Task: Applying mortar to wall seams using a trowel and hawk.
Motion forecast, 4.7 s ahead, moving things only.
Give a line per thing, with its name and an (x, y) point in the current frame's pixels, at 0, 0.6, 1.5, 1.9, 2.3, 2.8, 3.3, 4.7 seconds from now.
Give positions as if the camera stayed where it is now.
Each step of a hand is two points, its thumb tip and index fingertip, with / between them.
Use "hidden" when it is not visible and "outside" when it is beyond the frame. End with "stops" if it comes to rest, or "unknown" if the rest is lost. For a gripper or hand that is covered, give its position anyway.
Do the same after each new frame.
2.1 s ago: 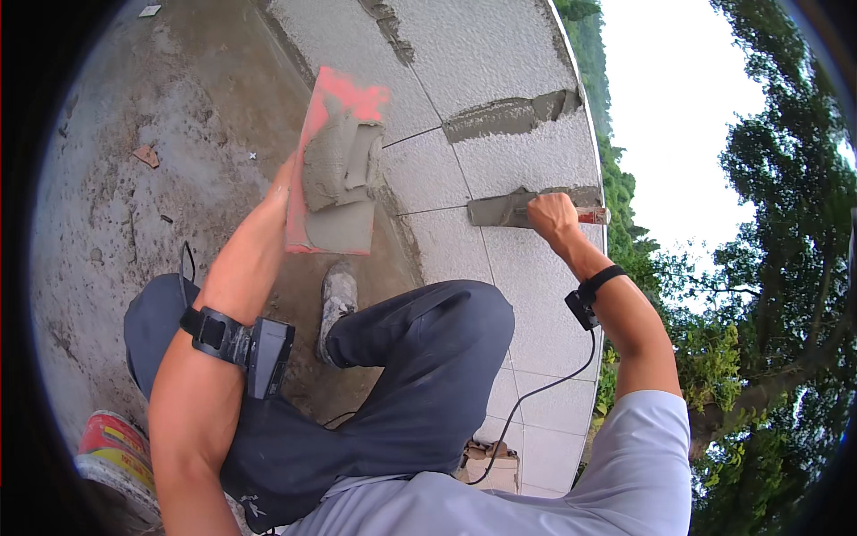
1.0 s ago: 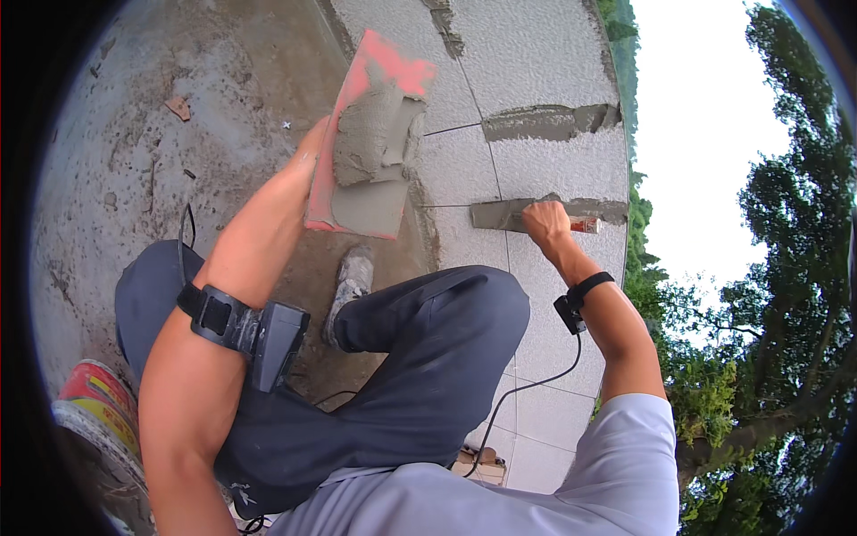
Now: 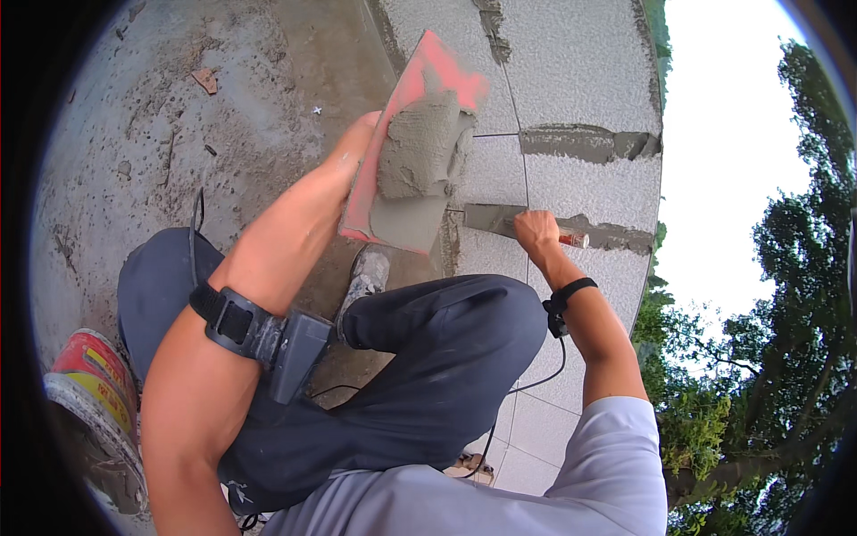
red mortar hawk: (415, 147) (411, 145) (389, 113) (401, 118) (390, 117) (385, 113) (387, 122) (406, 147)
steel trowel with red handle: (508, 222) (548, 215) (506, 245) (490, 233) (486, 227) (474, 223) (476, 245) (434, 182)
left hand: (404, 115)/(428, 134) (407, 107)/(428, 127) (387, 82)/(412, 99) (383, 85)/(408, 100) (362, 92)/(391, 106) (354, 95)/(381, 108) (348, 111)/(377, 124) (416, 117)/(437, 135)
right hand: (523, 227)/(526, 230) (573, 235)/(586, 244) (525, 258)/(536, 252) (501, 236)/(504, 236) (498, 229)/(500, 232) (485, 230)/(488, 230) (485, 239)/(487, 239) (458, 226)/(464, 241)

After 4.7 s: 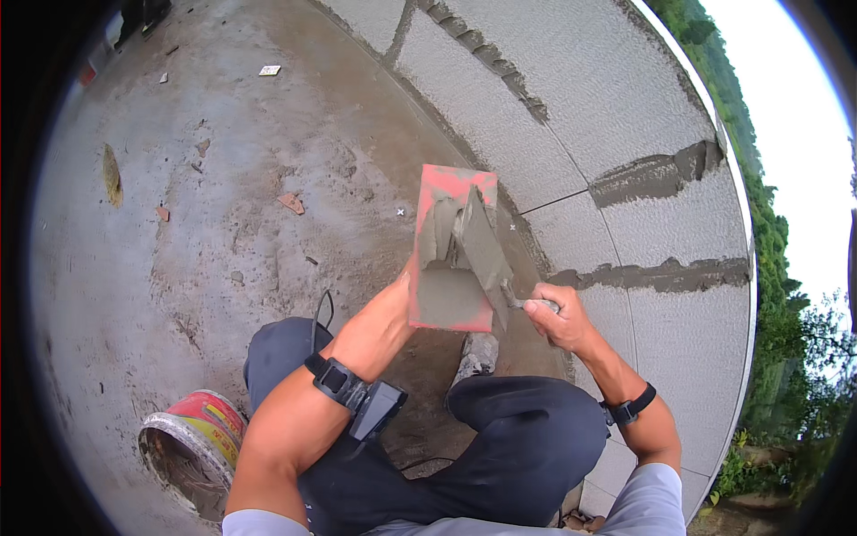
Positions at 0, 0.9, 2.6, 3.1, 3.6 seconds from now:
red mortar hawk: (454, 248) (388, 257) (364, 268) (399, 268) (417, 261)
steel trowel with red handle: (497, 269) (542, 324) (575, 325) (642, 328) (713, 327)
left hand: (454, 220)/(479, 229) (392, 242)/(408, 251) (342, 285)/(355, 292) (396, 265)/(409, 273) (409, 257)/(424, 266)
right hand: (525, 306)/(537, 318) (532, 350)/(539, 353) (565, 350)/(571, 357) (622, 358)/(626, 366) (683, 363)/(685, 373)

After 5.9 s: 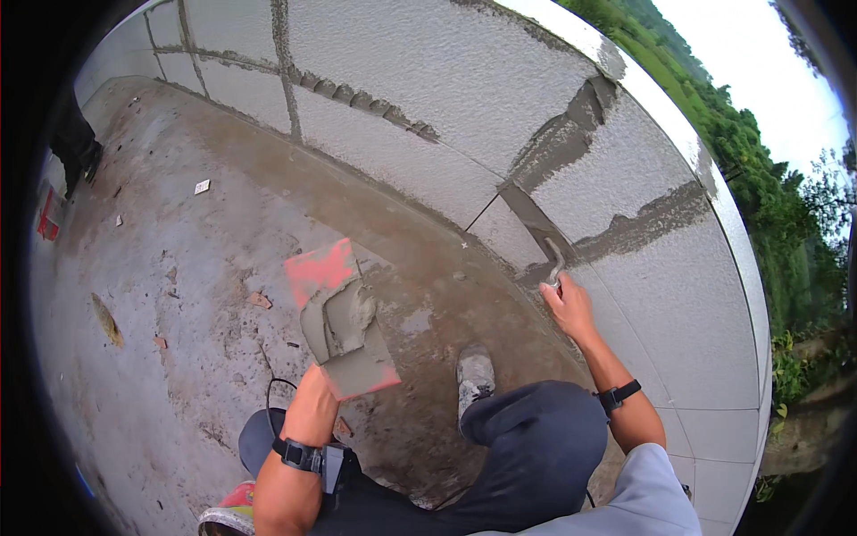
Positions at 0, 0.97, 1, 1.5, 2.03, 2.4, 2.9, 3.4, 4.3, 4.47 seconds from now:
red mortar hawk: (340, 320) (341, 323) (339, 324) (325, 332) (332, 310) (301, 317) (254, 350) (277, 325) (314, 317) (323, 314)
steel trowel with red handle: (542, 236) (534, 230) (529, 226) (505, 242) (440, 329) (404, 208) (293, 107) (350, 131) (511, 209) (502, 211)
left hand: (357, 319)/(369, 318) (336, 304)/(358, 303) (335, 304)/(357, 302) (320, 306)/(341, 306) (334, 304)/(352, 309) (300, 311)/(318, 308) (311, 354)/(313, 336) (287, 315)/(304, 304) (336, 330)/(350, 311) (356, 328)/(368, 316)
right hand: (541, 288)/(557, 291) (528, 276)/(540, 283) (527, 272)/(539, 279) (504, 284)/(509, 291) (487, 330)/(503, 345) (417, 263)/(422, 254) (276, 140)/(285, 141) (328, 172)/(337, 175) (495, 267)/(493, 257) (487, 264)/(489, 261)

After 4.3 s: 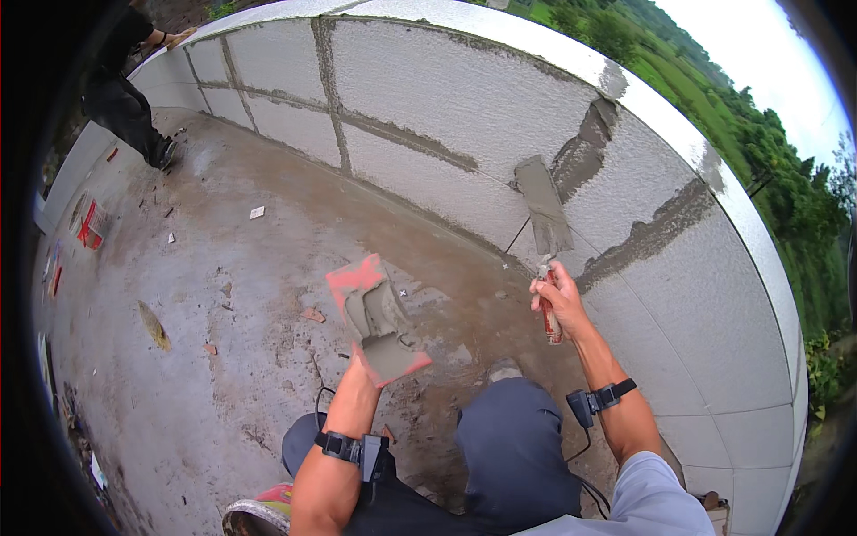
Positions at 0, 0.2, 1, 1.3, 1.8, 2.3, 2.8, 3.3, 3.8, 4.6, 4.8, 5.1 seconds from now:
red mortar hawk: (378, 320) (385, 320) (350, 344) (337, 351) (341, 347) (356, 338) (354, 341) (347, 346) (353, 338) (417, 320) (447, 324) (426, 317)
steel trowel with red handle: (548, 229) (542, 233) (472, 223) (450, 231) (439, 214) (483, 232) (507, 258) (507, 249) (492, 207) (546, 306) (510, 332) (536, 352)
left hand: (397, 331)/(409, 316) (414, 332)/(425, 324) (375, 352)/(383, 340) (353, 359)/(363, 346) (390, 378)/(382, 370) (389, 377)/(383, 344) (392, 373)/(390, 342) (396, 377)/(390, 347) (353, 334)/(373, 326) (407, 305)/(428, 305) (455, 317)/(476, 324) (419, 309)/(439, 309)
right hand: (536, 281)/(535, 273) (530, 280)/(532, 278) (452, 247)/(452, 252) (432, 259)/(436, 263) (421, 241)/(429, 244) (465, 254)/(469, 260) (487, 281)/(488, 284) (490, 271)/(492, 275) (481, 247)/(496, 244) (591, 346)/(586, 343) (570, 340)/(565, 357) (584, 354)/(595, 368)

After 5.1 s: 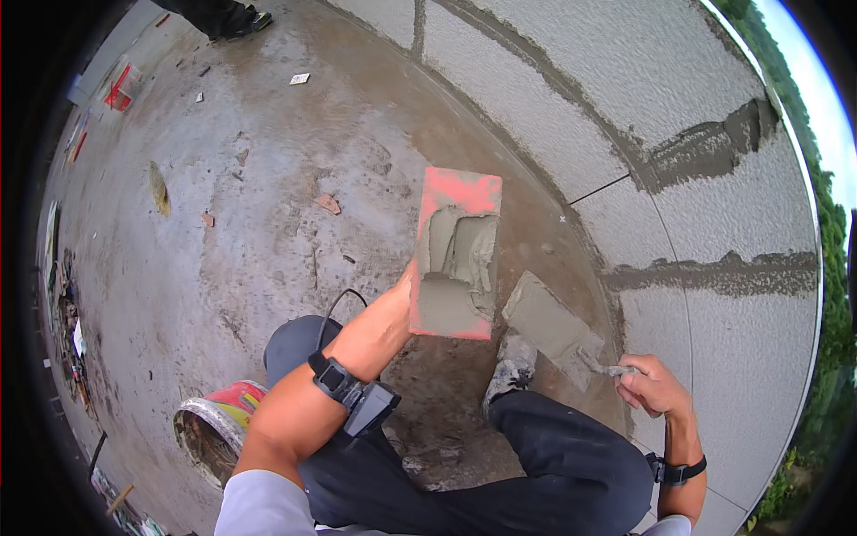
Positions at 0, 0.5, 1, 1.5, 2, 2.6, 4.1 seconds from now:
red mortar hawk: (457, 253) (432, 242) (383, 252) (388, 255) (415, 264) (418, 269) (417, 274)
steel trowel with red handle: (570, 344) (572, 334) (577, 259) (579, 259) (602, 279) (534, 329) (558, 312)
left hand: (451, 241)/(477, 249) (425, 215)/(456, 221) (401, 230)/(427, 242) (419, 228)/(446, 241) (404, 239)/(428, 244) (417, 244)/(430, 237) (412, 245)/(432, 246)
right hand: (624, 376)/(623, 390) (619, 374)/(625, 380) (561, 291)/(576, 289) (558, 294)/(572, 294) (597, 321)/(595, 326) (590, 364)/(580, 369) (609, 367)/(602, 364)

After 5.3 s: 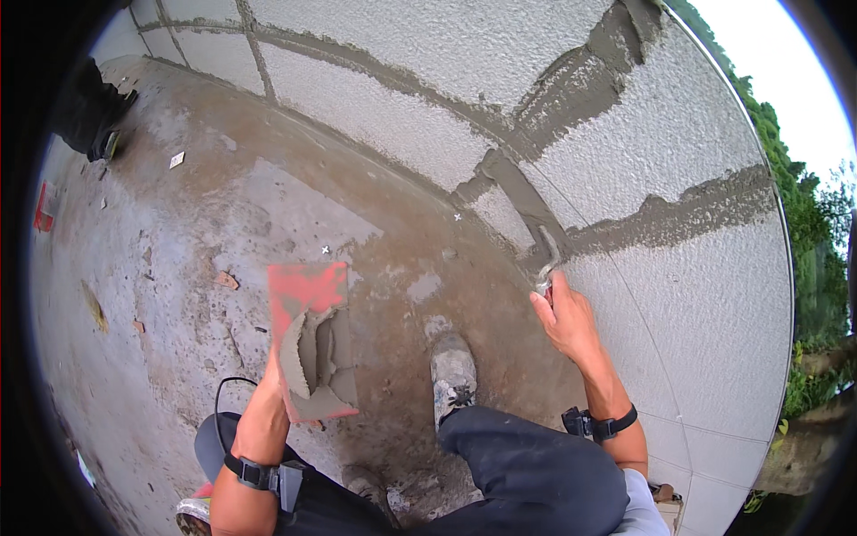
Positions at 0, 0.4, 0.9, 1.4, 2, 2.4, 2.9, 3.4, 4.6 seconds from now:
red mortar hawk: (313, 342) (304, 349) (285, 346) (296, 336) (300, 342) (327, 351) (281, 336) (253, 341) (243, 320)
steel trowel with red handle: (540, 224) (541, 257) (485, 249) (512, 241) (578, 209) (387, 359) (473, 286) (431, 253) (478, 193)
left hand: (292, 322)/(308, 316) (288, 324)/(304, 320) (276, 332)/(291, 331) (282, 328)/(295, 329) (278, 338)/(291, 341) (314, 338)/(327, 343) (284, 316)/(296, 324) (241, 342)/(272, 325) (306, 365)/(262, 300)
right hand: (536, 293)/(551, 286) (533, 318)/(547, 314) (485, 286)/(499, 281) (508, 277)/(522, 275) (553, 270)/(569, 270) (472, 366)/(466, 385) (469, 334)/(471, 319) (401, 277)/(412, 274) (437, 211)/(453, 212)

